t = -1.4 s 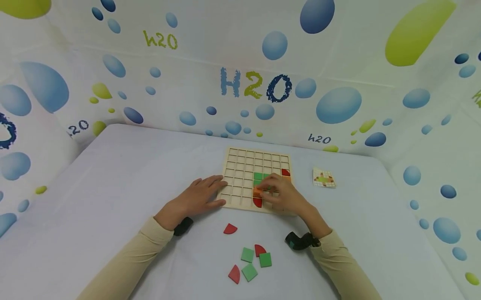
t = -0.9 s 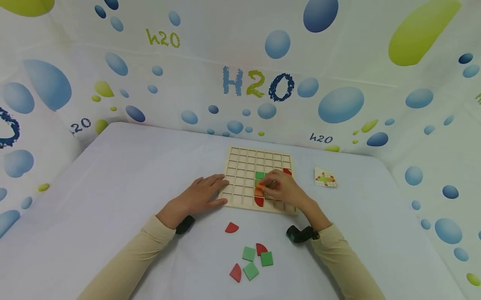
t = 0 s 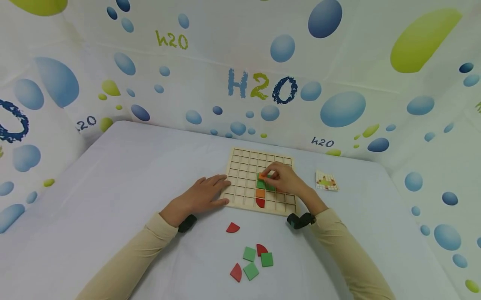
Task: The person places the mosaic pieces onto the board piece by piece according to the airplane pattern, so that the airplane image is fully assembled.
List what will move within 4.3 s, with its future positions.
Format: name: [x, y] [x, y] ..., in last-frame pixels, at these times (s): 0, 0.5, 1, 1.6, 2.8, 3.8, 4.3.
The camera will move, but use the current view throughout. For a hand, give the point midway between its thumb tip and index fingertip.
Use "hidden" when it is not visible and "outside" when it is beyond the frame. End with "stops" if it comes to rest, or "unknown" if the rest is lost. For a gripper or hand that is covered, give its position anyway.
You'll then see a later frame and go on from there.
right hand: [258, 179] [256, 174] [256, 171] [257, 170] [249, 180] [233, 207] [228, 224]

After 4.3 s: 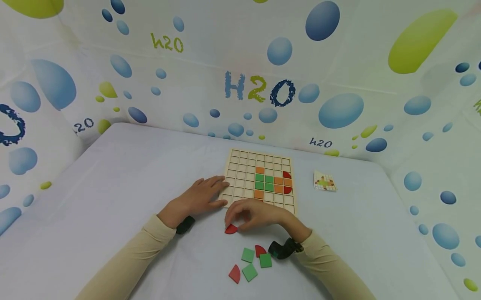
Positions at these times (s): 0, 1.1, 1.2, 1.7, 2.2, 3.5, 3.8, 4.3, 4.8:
red quarter-circle tile: [231, 229] [234, 219] [236, 217] [242, 203] [250, 191] [260, 167] stops
right hand: [227, 228] [229, 222] [231, 220] [237, 206] [244, 194] [254, 170] [255, 169] stops

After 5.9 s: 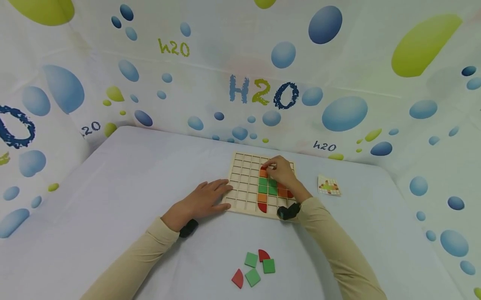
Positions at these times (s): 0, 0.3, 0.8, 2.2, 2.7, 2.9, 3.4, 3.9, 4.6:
right hand: [259, 168] [259, 170] [260, 174] [253, 198] [251, 209] [249, 215] [244, 235] [246, 259] [244, 260]

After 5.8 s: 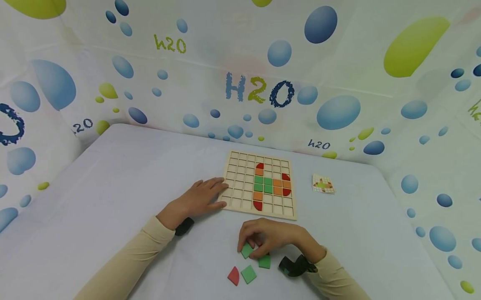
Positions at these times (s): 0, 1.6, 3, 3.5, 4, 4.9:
green square tile: [247, 251] [251, 212] [254, 192] [251, 191] stops
right hand: [239, 254] [244, 214] [246, 193] [244, 192] [244, 193] [247, 204]

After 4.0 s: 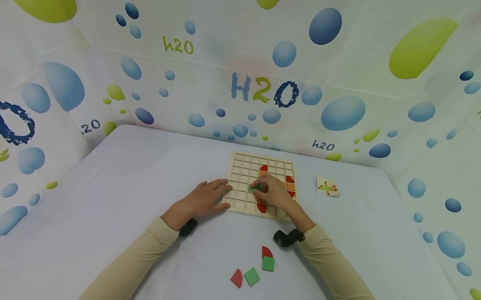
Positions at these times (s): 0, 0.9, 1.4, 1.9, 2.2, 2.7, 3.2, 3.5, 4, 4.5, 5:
right hand: [246, 191] [249, 201] [249, 214] [251, 226] [253, 233] [260, 245] [265, 259] [266, 258] [262, 257] [260, 258] [256, 262]

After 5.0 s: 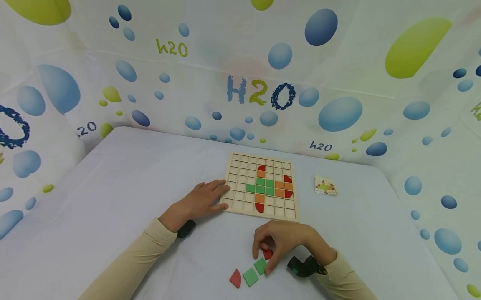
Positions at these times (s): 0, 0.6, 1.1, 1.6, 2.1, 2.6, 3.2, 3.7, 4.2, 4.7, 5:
green square tile: [261, 266] [260, 264] [256, 259] [254, 249] [254, 227] [253, 213] [254, 198] [253, 190] [253, 188] [254, 185] [253, 183]
right hand: [254, 264] [254, 263] [251, 258] [250, 249] [248, 228] [248, 214] [248, 199] [248, 194] [249, 189] [249, 187] [247, 184]

